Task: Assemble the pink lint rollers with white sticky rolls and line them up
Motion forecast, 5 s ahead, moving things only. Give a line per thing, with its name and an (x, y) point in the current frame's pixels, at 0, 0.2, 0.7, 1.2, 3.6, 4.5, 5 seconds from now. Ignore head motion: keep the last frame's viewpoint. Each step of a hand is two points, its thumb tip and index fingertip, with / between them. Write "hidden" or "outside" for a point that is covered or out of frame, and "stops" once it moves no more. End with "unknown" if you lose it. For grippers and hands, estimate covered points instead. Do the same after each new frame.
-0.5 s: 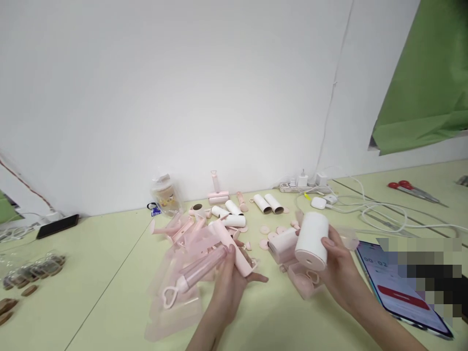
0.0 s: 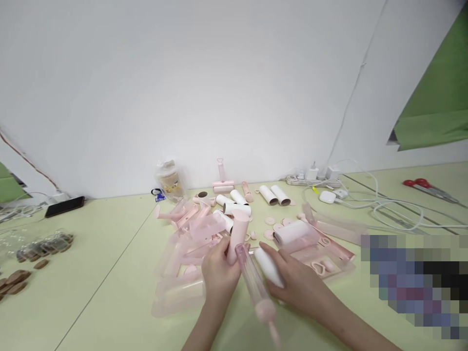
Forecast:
white sticky roll with pink ends: (268, 266) (273, 264) (273, 264) (273, 264) (273, 264) (283, 271) (288, 291)
pink roller frame: (237, 237) (237, 245) (291, 260) (392, 289) (260, 219) stops
clear pink handle tube: (251, 276) (274, 282) (248, 276) (223, 269) (245, 291) (251, 252) (253, 236)
pink heart-loop handle cap: (271, 325) (319, 316) hidden hidden hidden hidden hidden
left hand: (246, 247)/(240, 255) (241, 257)/(243, 245) unknown
right hand: (272, 279)/(261, 247) (281, 245)/(267, 247) unknown

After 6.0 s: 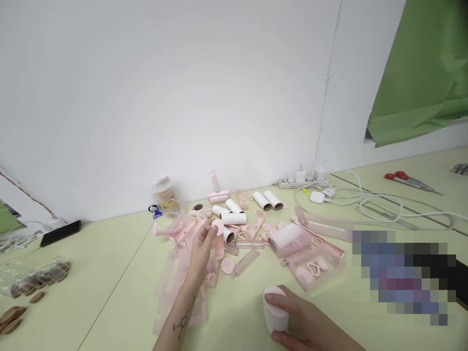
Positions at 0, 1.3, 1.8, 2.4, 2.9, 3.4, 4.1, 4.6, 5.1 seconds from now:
white sticky roll with pink ends: (276, 310) (266, 271) (262, 274) (262, 286) (267, 321) (267, 286) (287, 325) (241, 279) (245, 274)
pink roller frame: (217, 237) (243, 274) (247, 278) (246, 272) (280, 279) (284, 279) (306, 331) (335, 321) (269, 300)
left hand: (214, 227)/(217, 234) (237, 253)/(245, 248) (235, 254)/(253, 255) (251, 264)/(250, 253) (250, 276)/(293, 324) (285, 317)/(276, 276) outside/(292, 320) (259, 301)/(250, 276) (247, 265)/(250, 269)
right hand: (280, 334)/(263, 301) (268, 272)/(273, 243) (263, 267)/(264, 244) (262, 286)/(263, 252) (278, 299)/(260, 269) (274, 278)/(260, 260) (330, 337)/(285, 305) (308, 264)/(307, 275) (276, 264)/(267, 261)

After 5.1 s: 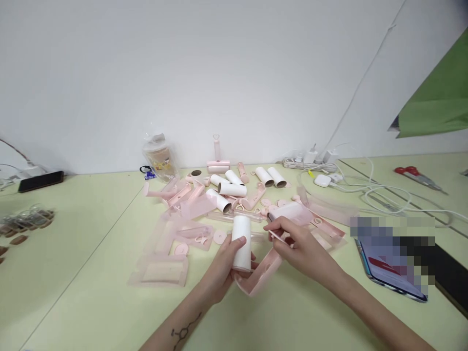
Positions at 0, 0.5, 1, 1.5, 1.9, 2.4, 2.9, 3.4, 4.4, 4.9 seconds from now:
white sticky roll with pink ends: (241, 244) (254, 256) (252, 251) (250, 256) (257, 270) (257, 277) (253, 280) (265, 265) (302, 250) (267, 285)
pink roller frame: (263, 270) (273, 275) (267, 260) (267, 261) (274, 271) (279, 274) (273, 278) (282, 253) (314, 218) (272, 272)
translucent pink roller cover: (159, 271) (159, 271) (159, 271) (159, 271) (159, 271) (159, 271) (159, 271) (159, 271) (276, 286) (272, 295)
left hand: (245, 236)/(247, 239) (262, 252)/(260, 248) (267, 283)/(257, 241) (243, 276)/(257, 244) (243, 292)/(254, 262) (242, 297)/(258, 266) (230, 293)/(254, 271) (273, 302)/(258, 252) (273, 311)/(266, 262) (274, 316)/(257, 272)
right hand: (276, 239)/(267, 234) (277, 237)/(269, 234) (275, 245)/(260, 239) (278, 261)/(260, 246) (282, 272)/(264, 256) (283, 279)/(261, 264) (275, 296)/(258, 262) (277, 271)/(270, 238) (313, 232)/(296, 214) (270, 283)/(256, 258)

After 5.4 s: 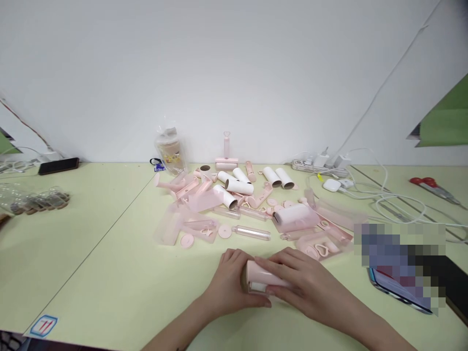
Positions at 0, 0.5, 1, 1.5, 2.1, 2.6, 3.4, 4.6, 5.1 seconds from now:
white sticky roll with pink ends: (262, 287) (277, 290) (275, 292) (273, 285) (275, 285) hidden hidden (261, 283) hidden
pink roller frame: (269, 276) (278, 277) (272, 277) (267, 272) (265, 273) (259, 275) (253, 269) (262, 275) (257, 281)
translucent pink roller cover: (272, 294) (277, 299) (276, 299) (275, 290) (277, 291) hidden hidden (267, 291) (261, 291)
clear pink handle tube: (252, 232) (252, 232) (275, 223) (287, 247) (284, 253) (289, 265) (275, 257) (266, 254) (265, 256)
pink heart-loop handle cap: hidden hidden hidden hidden hidden hidden hidden (272, 197) (279, 241)
left hand: (272, 310)/(257, 273) (268, 305)/(260, 254) (263, 294)/(261, 266) (261, 282)/(258, 262) (262, 283)/(257, 263) (263, 287)/(253, 273) (273, 289)/(250, 235) (295, 270)/(292, 252) (310, 291)/(285, 262)
right hand: (272, 287)/(252, 262) (269, 240)/(262, 232) (277, 230)/(279, 225) (284, 242)/(283, 239) (272, 259)/(281, 257) (270, 255)/(296, 266) (267, 270)/(285, 268) (269, 199)/(266, 190) (274, 247)/(270, 250)

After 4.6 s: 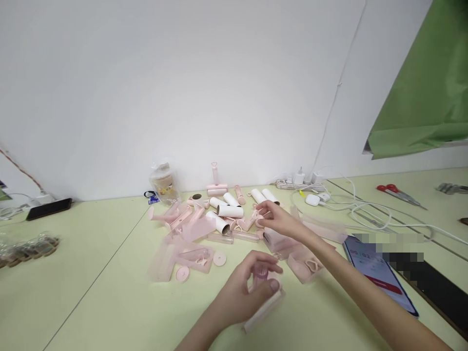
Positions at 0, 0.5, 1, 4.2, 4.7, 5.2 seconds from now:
white sticky roll with pink ends: (263, 314) hidden hidden (237, 192) stops
pink roller frame: (263, 304) (258, 312) (276, 299) (237, 186) stops
translucent pink roller cover: (266, 319) (260, 320) (276, 308) (238, 196) stops
clear pink handle tube: (261, 277) (261, 279) (272, 278) (237, 175) stops
pink heart-loop handle cap: (258, 218) (258, 259) (262, 262) (236, 164) stops
translucent pink cover with handle parts inside: (195, 257) (195, 257) (195, 257) (195, 257) (193, 257) (212, 252)
left hand: (279, 285)/(276, 269) (292, 304)/(270, 279) (271, 257)/(266, 279) unknown
right hand: (256, 220)/(252, 211) (257, 265)/(255, 269) (259, 265)/(249, 262) (237, 172)/(239, 166) unknown

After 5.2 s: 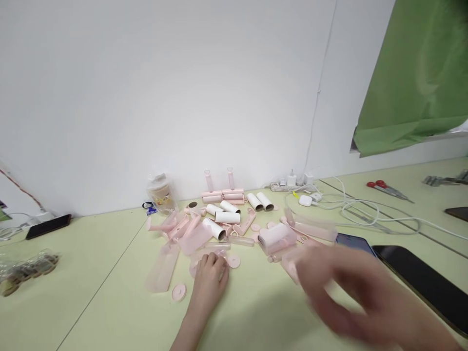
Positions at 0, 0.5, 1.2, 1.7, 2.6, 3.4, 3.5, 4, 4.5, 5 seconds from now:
white sticky roll: (227, 217) (227, 216) (235, 272) (248, 278) (246, 278) (254, 276) (250, 279) (244, 283) (237, 289) (239, 290)
round pink end cap: (233, 261) (233, 261) (241, 256) (245, 253) (233, 259) (241, 262) (237, 265) (226, 269) (229, 275) (236, 275)
round pink end cap: (178, 292) (178, 292) (178, 292) (178, 292) (178, 292) (244, 293) hidden hidden hidden hidden
translucent pink cover with handle parts inside: (209, 258) (224, 253) stops
left hand: (223, 266)/(226, 268) (233, 264)/(238, 254) (228, 265)/(218, 244) (254, 291)/(245, 263) (235, 300)/(233, 262) (257, 307)/(241, 263) (257, 310)/(241, 264) (254, 308)/(232, 257) (245, 304)/(228, 269) (212, 247)/(211, 227)
right hand: (275, 254)/(278, 238) (235, 218)/(234, 212) (244, 287)/(236, 270) (253, 263)/(250, 264) (252, 288)/(240, 274) (255, 284)/(249, 265) (253, 288)/(245, 268) (249, 294)/(239, 274) (252, 278)/(245, 258) (246, 317)/(243, 265)

